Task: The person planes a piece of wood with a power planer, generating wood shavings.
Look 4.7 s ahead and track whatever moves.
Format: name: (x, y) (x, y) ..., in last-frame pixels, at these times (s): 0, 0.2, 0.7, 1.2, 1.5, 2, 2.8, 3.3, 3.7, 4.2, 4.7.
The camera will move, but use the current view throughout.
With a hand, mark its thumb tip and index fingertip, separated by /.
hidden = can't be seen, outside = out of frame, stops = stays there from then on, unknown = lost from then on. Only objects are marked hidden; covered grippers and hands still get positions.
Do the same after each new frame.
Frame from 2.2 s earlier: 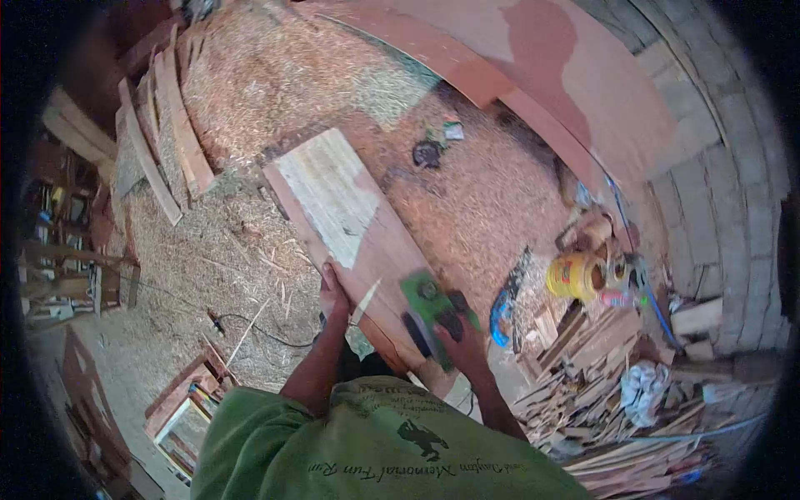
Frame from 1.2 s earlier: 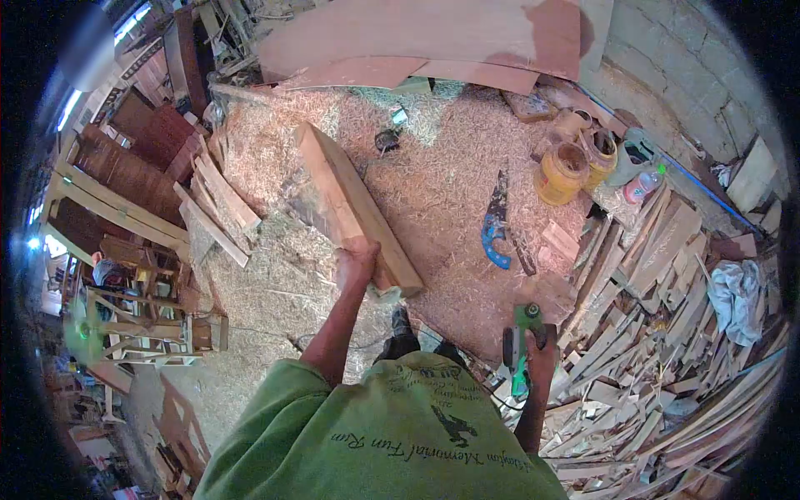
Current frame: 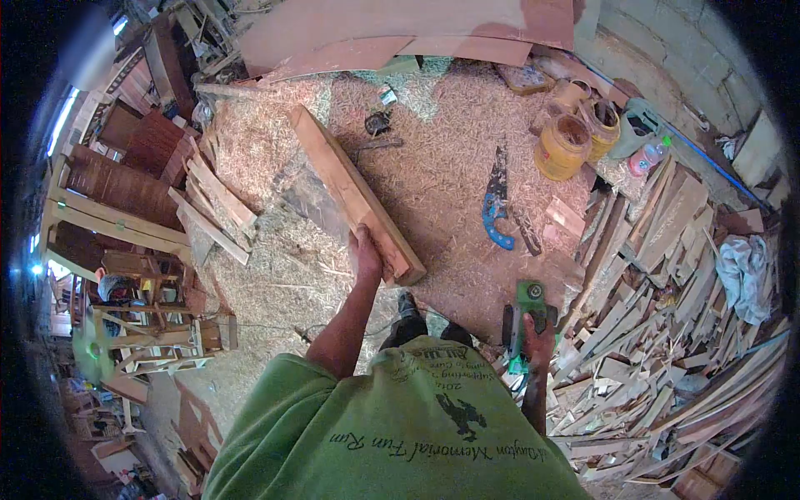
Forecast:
wide wooden plank: (355, 194) (356, 195) (354, 196) (357, 201) (347, 194) (343, 199) (372, 209) (364, 219) (355, 211) (319, 184) (353, 209)
green power planer: (528, 322) (527, 321) (528, 315) (544, 302) (545, 298) (540, 308) stops
left hand: (361, 224)/(362, 221) (361, 228)/(361, 222) (358, 231)/(355, 226) (364, 236)/(358, 229) (358, 228)/(356, 226) (310, 158)/(309, 157) (299, 119)/(302, 131) (345, 206)/(331, 187) (337, 208)/(324, 190) (320, 190)/(308, 174) (378, 227)/(362, 208)
right hand: (527, 316)/(539, 312) (528, 313)/(539, 307) (534, 309)/(540, 304) (548, 300)/(556, 298) (545, 294)/(552, 293) (385, 293)/(419, 255) (434, 266)/(445, 272) (438, 289)/(447, 299) (454, 296)/(462, 300) (428, 252)/(441, 268) (539, 304)/(552, 311)

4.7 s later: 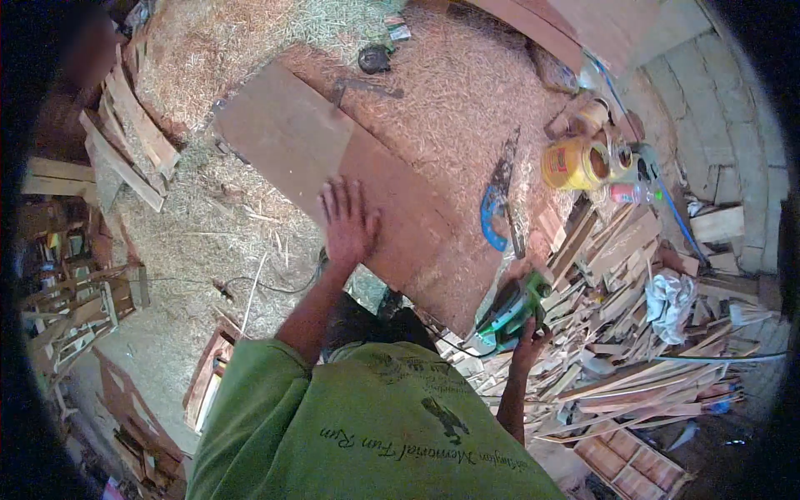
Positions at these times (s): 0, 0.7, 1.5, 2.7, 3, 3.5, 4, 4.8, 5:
wide wooden plank: (348, 185) (338, 190) (318, 163) (269, 154) stops
green power planer: (515, 310) (499, 326) (405, 289) (323, 211) (289, 187) (255, 155) (217, 124) (213, 119) (235, 143)
left hand: (375, 212)/(357, 183) (325, 236)/(302, 206) (316, 211)/(285, 180) (288, 267)/(288, 262) (300, 330)/(299, 339) (286, 305)/(290, 306) (284, 309)/(287, 312) (287, 302)/(287, 305) (269, 273)/(265, 273)
right hand: (533, 322)/(536, 324) (516, 327)/(512, 324) (408, 318)/(423, 304) (295, 227)/(321, 213) (254, 192)/(281, 181) (217, 149)/(240, 140) (181, 109)/(203, 104) (174, 108)/(197, 103) (197, 134)/(221, 130)

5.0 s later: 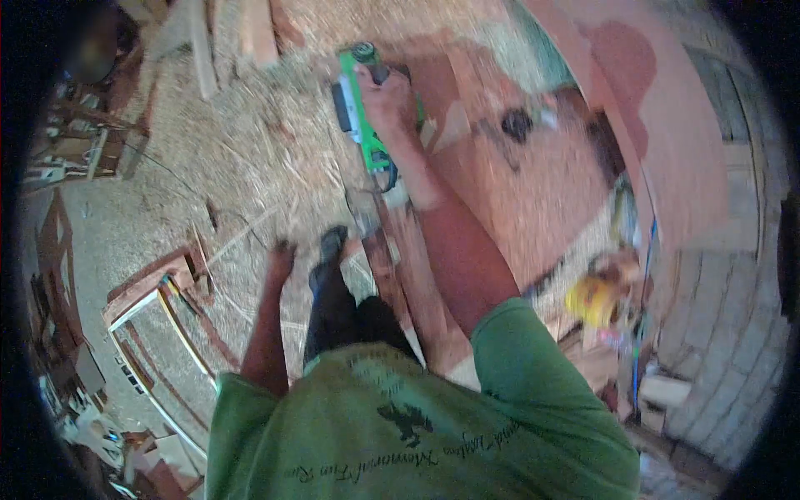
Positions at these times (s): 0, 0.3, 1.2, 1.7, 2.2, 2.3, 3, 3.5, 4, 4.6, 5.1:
wide wooden plank: (431, 169) (427, 197) (412, 183) (409, 177) stops
green power planer: (368, 107) (430, 294) (446, 307) (437, 241) (413, 151) (407, 125) (393, 73) (466, 225) (443, 252) (435, 201) (428, 191)
yellow pencil: hidden hidden hidden hidden hidden hidden hidden hidden hidden (584, 368) (500, 255)
left hand: (295, 246)/(288, 241) (380, 191)/(356, 152) (410, 194)/(394, 152) (383, 150)/(379, 144) (288, 314)/(280, 317) (285, 309)/(279, 316) (327, 180)/(326, 173) (467, 258)/(456, 212) (476, 222)/(456, 188) (485, 155)/(452, 151) (474, 142)/(446, 142)
right hand: (359, 73)/(378, 89) (421, 310)/(439, 300) (428, 329)/(443, 322) (413, 254)/(429, 257) (384, 139)/(403, 154) (380, 110)/(398, 125) (386, 53)/(399, 64) (498, 232)/(467, 213) (640, 477)/(659, 447) (556, 395)/(563, 379) (497, 271)/(500, 256)

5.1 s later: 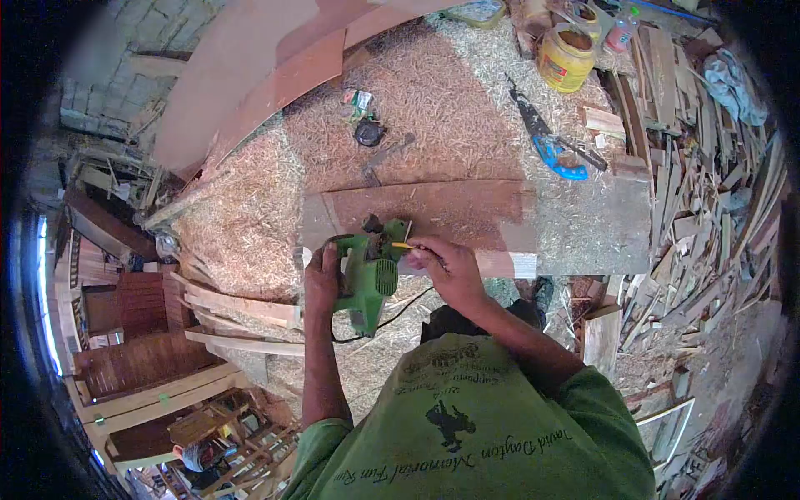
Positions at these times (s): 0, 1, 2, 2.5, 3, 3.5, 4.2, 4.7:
green power planer: (369, 272) (365, 272) (368, 268) (401, 278) (415, 292) (410, 295) (376, 308) (366, 305)
yellow pencil: (408, 246) (394, 243) (400, 244) (544, 237) (719, 230) hidden hidden hidden
left hand: (332, 243)/(341, 249) (331, 246)/(340, 252) (340, 239)/(344, 241) (411, 308)/(397, 269) (440, 322)/(451, 296) (432, 323)/(444, 294) (362, 315)/(363, 309) (354, 306)/(349, 290)
right hand: (418, 252)/(413, 242) (402, 245)/(404, 236) (414, 240)/(408, 241) (577, 248)/(567, 243) (716, 265)/(713, 242) unknown

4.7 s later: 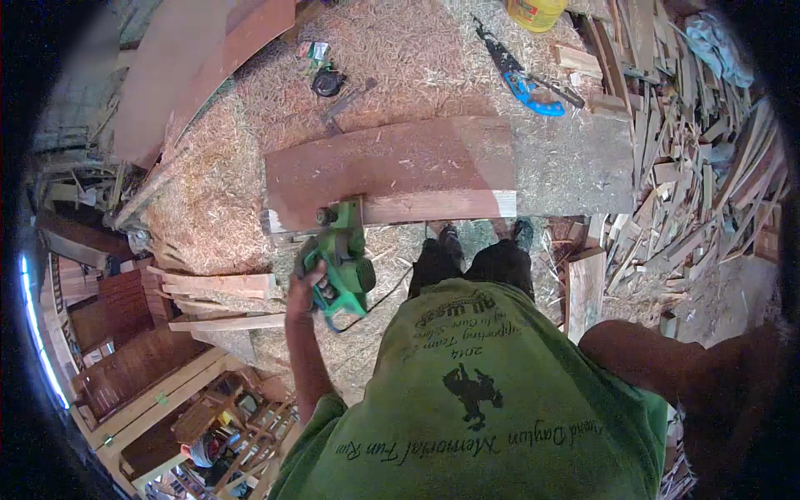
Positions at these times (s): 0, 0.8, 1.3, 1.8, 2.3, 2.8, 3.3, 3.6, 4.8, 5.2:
wide wooden plank: (394, 171) (394, 171) (394, 171) (394, 171) (394, 171) (394, 171) (394, 171) (386, 175) (375, 175) (371, 175)
green power planer: (338, 259) (365, 264) (351, 261) (374, 210) (377, 217) (547, 184) (568, 192) (545, 192) (416, 188) (362, 195)
left hand: (324, 262)/(317, 245) (388, 290)/(388, 266) (334, 275)/(326, 255) (388, 218)/(381, 222) (385, 223)/(388, 218) (431, 178)/(399, 176) (469, 242)/(451, 241) (421, 216)/(402, 221) (416, 227)/(410, 224) (429, 221)/(409, 224)

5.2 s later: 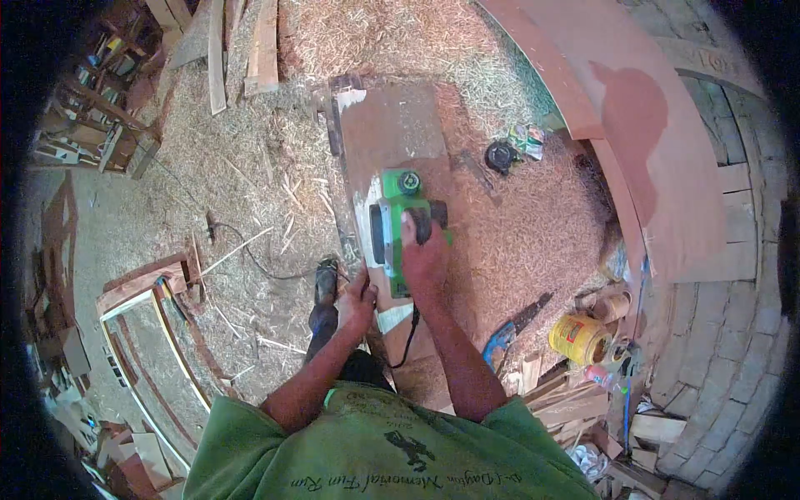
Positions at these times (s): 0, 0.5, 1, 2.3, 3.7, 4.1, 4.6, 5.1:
wide wooden plank: (398, 200) (392, 228) (390, 220) (388, 199) (400, 239) (396, 222) stops
green power planer: (405, 227) (391, 142) (382, 97) (407, 339) (352, 134) (347, 105) (408, 380) (409, 353)
left hand: (372, 288)/(363, 263) (372, 287)/(363, 263) (371, 289)/(364, 266) (388, 232)/(370, 191) (385, 321)/(373, 291) (377, 318)/(370, 288) (364, 233)/(352, 188) (362, 240)/(364, 185)
right hand: (405, 219)/(422, 225) (390, 111)/(405, 130) (381, 60)/(390, 87) (391, 361)/(410, 357) (346, 103)/(363, 116) (342, 69)/(356, 90) (394, 401)/(411, 391) (388, 373)/(406, 369)

